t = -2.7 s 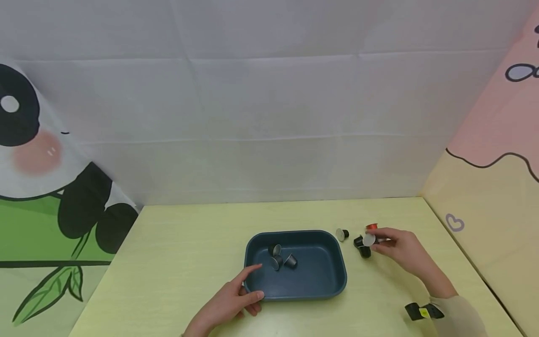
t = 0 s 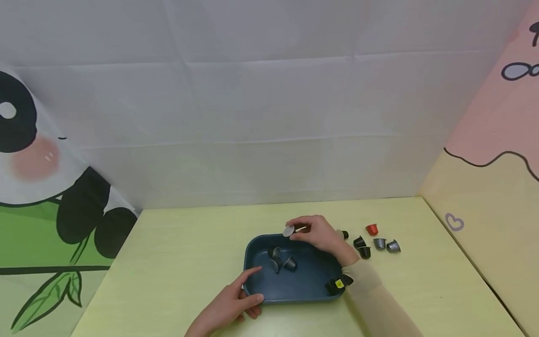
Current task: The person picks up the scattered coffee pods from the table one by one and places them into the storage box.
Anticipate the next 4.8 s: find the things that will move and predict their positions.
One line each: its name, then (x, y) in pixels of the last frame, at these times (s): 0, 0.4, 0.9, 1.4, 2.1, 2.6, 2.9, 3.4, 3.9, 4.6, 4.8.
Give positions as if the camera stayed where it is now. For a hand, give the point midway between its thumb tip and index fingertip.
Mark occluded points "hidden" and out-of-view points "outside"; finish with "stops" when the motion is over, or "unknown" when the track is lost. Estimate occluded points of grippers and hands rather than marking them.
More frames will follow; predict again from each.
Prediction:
blue-gray coffee pod with silver lid: (289, 231) (285, 242) (285, 252) (286, 255) (282, 258) stops
right hand: (281, 230) (277, 242) (277, 252) (277, 251) (275, 244) (278, 235) (287, 230) (308, 225) (335, 228) (354, 247) (354, 253)

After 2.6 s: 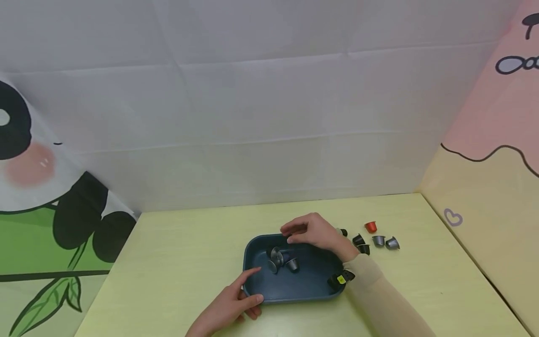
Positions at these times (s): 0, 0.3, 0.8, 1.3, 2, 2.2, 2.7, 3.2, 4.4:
right hand: (277, 235) (285, 230) (307, 224) (333, 227) (353, 245) (354, 251) (353, 257) (354, 256) (352, 245)

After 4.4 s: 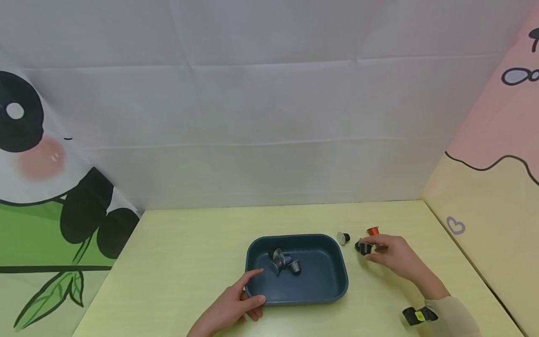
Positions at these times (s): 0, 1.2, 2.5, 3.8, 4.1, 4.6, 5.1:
black coffee pod: (365, 249) (338, 246) (303, 221) (289, 252) (288, 253) (293, 255) (293, 255)
right hand: (354, 249) (326, 246) (294, 221) (279, 253) stops

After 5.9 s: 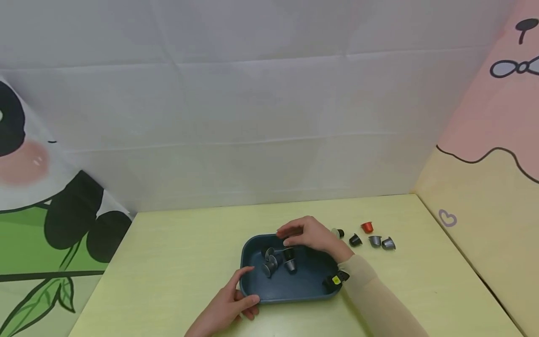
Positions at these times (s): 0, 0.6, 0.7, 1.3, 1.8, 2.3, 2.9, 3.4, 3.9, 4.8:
right hand: (273, 237) (295, 224) (300, 222) (328, 220) (343, 226) (343, 235) (344, 248) (347, 249) (348, 249) (347, 242)

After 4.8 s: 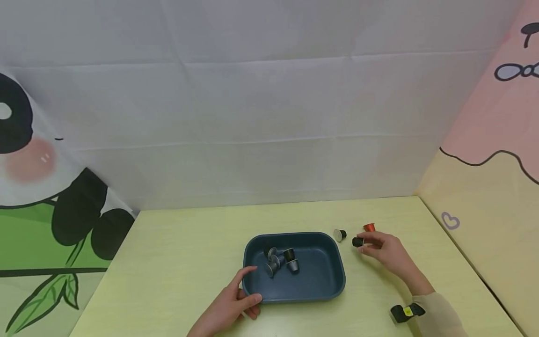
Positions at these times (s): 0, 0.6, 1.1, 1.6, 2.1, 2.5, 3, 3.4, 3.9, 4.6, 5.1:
black coffee pod: (358, 242) (347, 237) (336, 233) (319, 229) (298, 221) (292, 223) (287, 233) (282, 248) (281, 253) (285, 253) (286, 252)
right hand: (350, 242) (340, 237) (327, 235) (310, 230) (292, 221) (285, 224) (280, 234) (275, 247) (275, 252) (276, 252) (274, 244)

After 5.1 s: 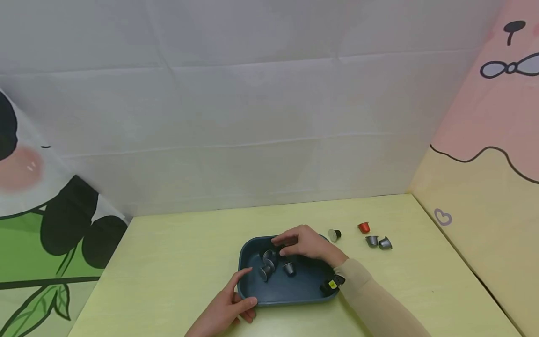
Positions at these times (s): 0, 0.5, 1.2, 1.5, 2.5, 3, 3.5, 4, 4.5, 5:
right hand: (269, 246) (270, 235) (299, 224) (315, 226) (322, 232) (326, 238) (327, 238) (329, 235) (329, 229) (324, 226)

